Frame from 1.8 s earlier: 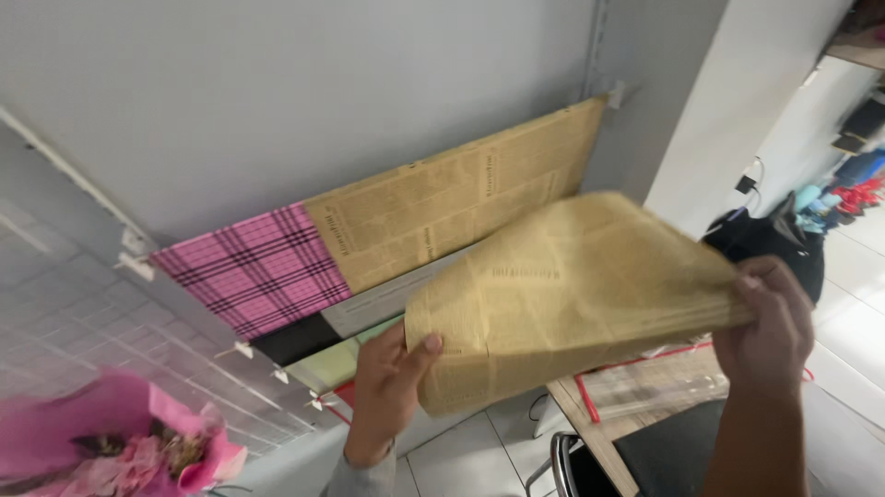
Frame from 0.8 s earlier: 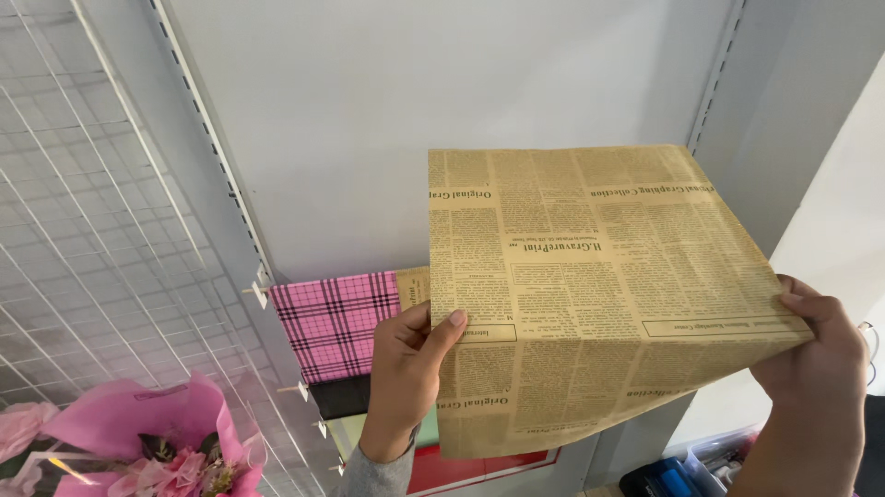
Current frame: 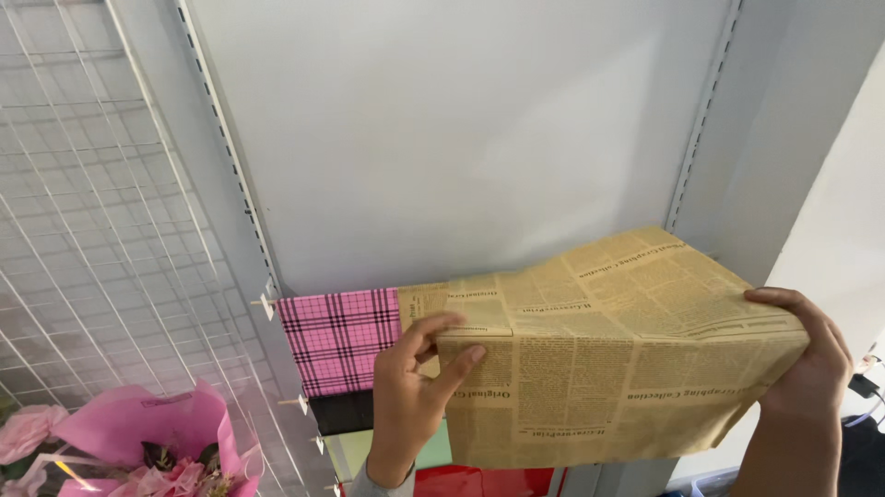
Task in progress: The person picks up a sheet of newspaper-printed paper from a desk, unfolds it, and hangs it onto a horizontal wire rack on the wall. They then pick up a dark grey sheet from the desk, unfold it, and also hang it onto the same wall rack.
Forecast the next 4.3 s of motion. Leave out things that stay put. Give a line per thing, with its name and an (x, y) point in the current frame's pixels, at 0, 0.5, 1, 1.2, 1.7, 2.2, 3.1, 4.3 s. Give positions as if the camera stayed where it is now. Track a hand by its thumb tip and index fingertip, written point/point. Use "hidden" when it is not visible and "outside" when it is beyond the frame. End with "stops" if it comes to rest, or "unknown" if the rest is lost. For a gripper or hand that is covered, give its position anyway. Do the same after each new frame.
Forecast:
newspaper-printed kraft paper sheet: (608, 352) (586, 307) (569, 304) (593, 326) (593, 336) (581, 320) (581, 319) (571, 313)
left hand: (481, 358)/(459, 323) (476, 244)/(465, 227) (469, 240)/(459, 229) (483, 273)/(472, 257) (500, 289)/(485, 279) (522, 326)/(514, 325) (493, 322)/(470, 309) (533, 330)/(517, 309)
right hand: (774, 324)/(758, 306) (692, 239)/(687, 218) (650, 244)/(642, 231) (683, 253)/(672, 249) (668, 290)/(691, 287) (664, 314)/(673, 311) (680, 292)/(683, 282) (578, 349)/(568, 331)

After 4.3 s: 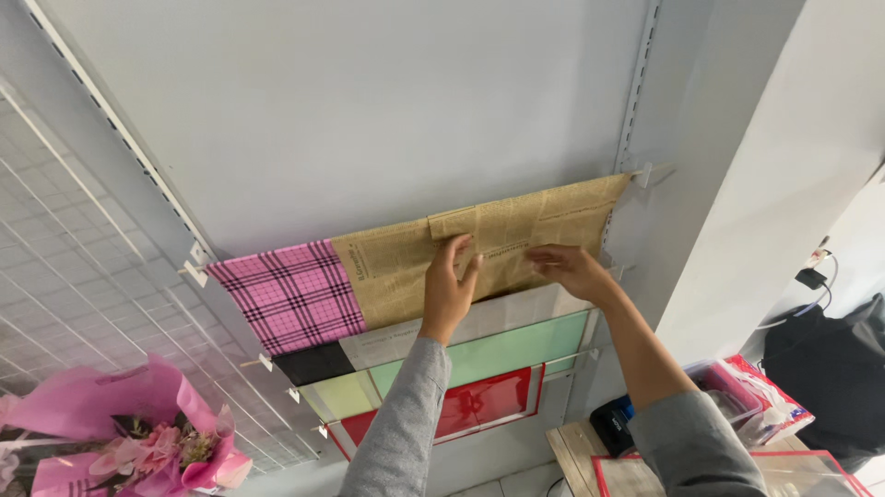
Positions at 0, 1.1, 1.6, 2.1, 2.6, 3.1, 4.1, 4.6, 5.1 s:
left hand: (483, 259)/(469, 239) (454, 222)/(442, 210) (467, 223)/(465, 212) (456, 227)/(461, 215) (446, 230)/(444, 220) (375, 286)/(383, 262) outside/(551, 496) outside outside
right hand: (533, 271)/(523, 255) (589, 310)/(579, 310) (551, 263)/(546, 259) (471, 218)/(466, 210) (586, 185)/(585, 176) (529, 259)/(537, 219) outside outside outside

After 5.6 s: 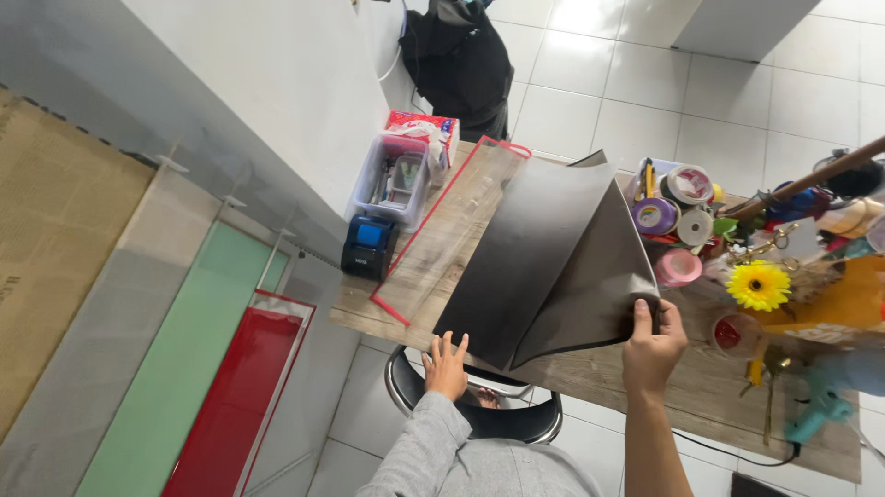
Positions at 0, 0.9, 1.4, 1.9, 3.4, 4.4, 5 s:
dark grey translucent sheet: (574, 269) (579, 296) (525, 288) (520, 284) (412, 323) outside outside
left hand: (468, 377)/(469, 337) (506, 299)/(501, 313) (487, 323)/(465, 345) (475, 327)/(458, 345) (364, 348)/(347, 359) outside outside
right hand: (647, 309)/(646, 308) (587, 372)/(586, 359) (549, 354)/(557, 354) (519, 350)/(526, 355) (457, 316)/(455, 303) outside outside/(216, 496)

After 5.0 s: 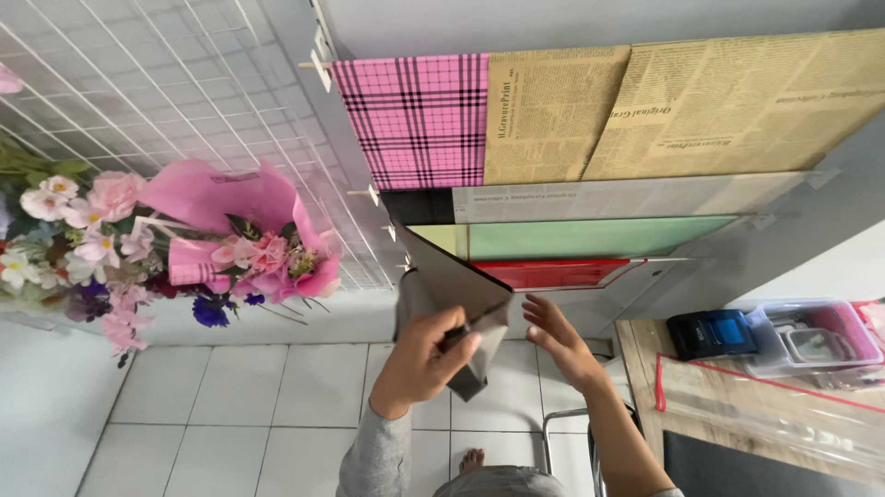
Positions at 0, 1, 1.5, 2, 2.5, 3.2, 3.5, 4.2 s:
dark grey translucent sheet: (454, 306) (439, 295) (469, 340) (511, 364) (549, 362) (578, 280) (579, 271) (567, 265)
left hand: (481, 346)/(447, 358) (365, 256)/(329, 290) (292, 287)/(272, 322) (356, 332)/(352, 354) (406, 345)/(411, 354) (441, 265)/(448, 273) (454, 256)/(453, 257) (461, 257)/(455, 255)
right hand: (534, 337)/(529, 305) (541, 353)/(547, 345) (665, 347)/(642, 351) (691, 406)/(656, 380) (698, 365)/(690, 363) (722, 248)/(724, 255) (703, 237)/(703, 244) (731, 274)/(703, 251)

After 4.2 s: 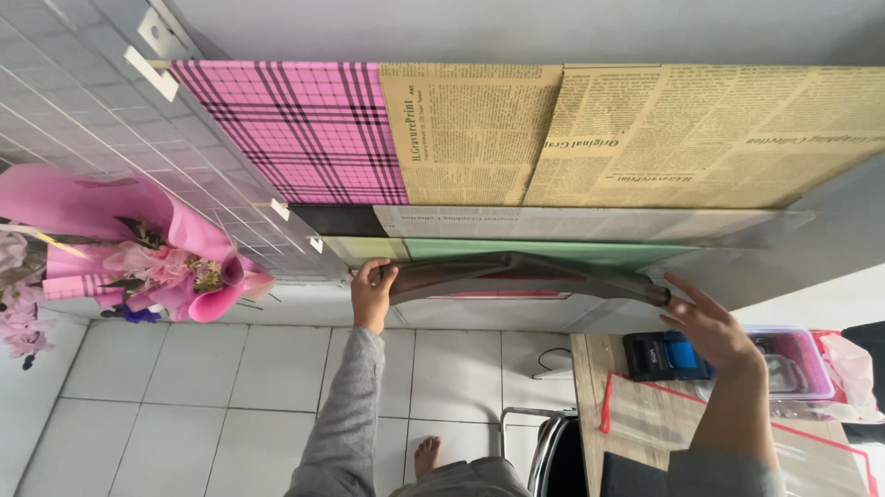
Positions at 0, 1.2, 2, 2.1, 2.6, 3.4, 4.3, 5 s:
left hand: (401, 268)/(395, 264) (440, 279)/(438, 274) (499, 369)/(503, 372) (525, 384)/(529, 388) outside/(642, 468) outside/(649, 482) outside outside
right hand: (685, 306)/(662, 273) (631, 295)/(634, 280) (601, 406)/(597, 405) (616, 439)/(612, 438) outside outside outside outside

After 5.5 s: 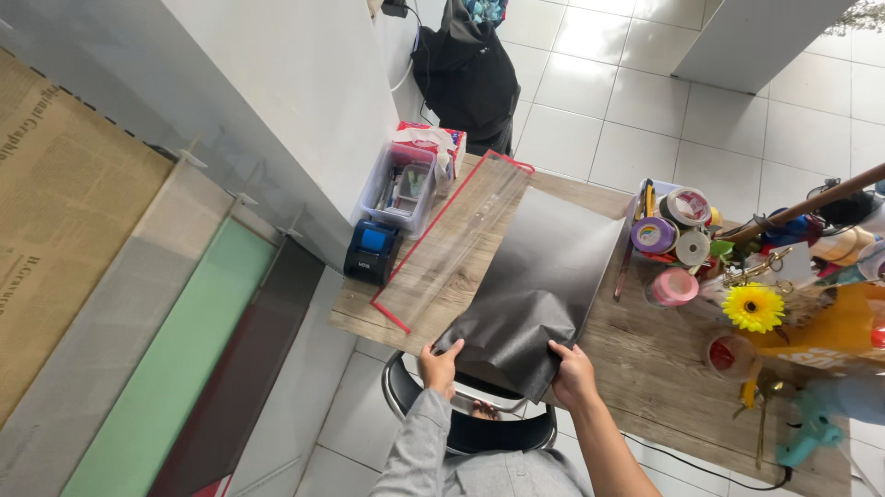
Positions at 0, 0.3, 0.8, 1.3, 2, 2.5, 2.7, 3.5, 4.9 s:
black-to-white gradient sheet: (536, 293) (524, 300) (500, 309) (434, 416) outside outside outside (250, 430) (210, 402)
left hand: (472, 337)/(446, 337) (458, 330)/(457, 342) (459, 355)/(463, 344) (400, 441)/(401, 433) outside outside outside outside outside
right hand: (547, 337)/(548, 332) (525, 373)/(526, 376) (491, 350)/(483, 325) (449, 383)/(442, 374) (408, 433)/(402, 430) (363, 346)/(362, 351) (365, 288)/(360, 295) (298, 262)/(311, 263) (276, 246)/(274, 250)

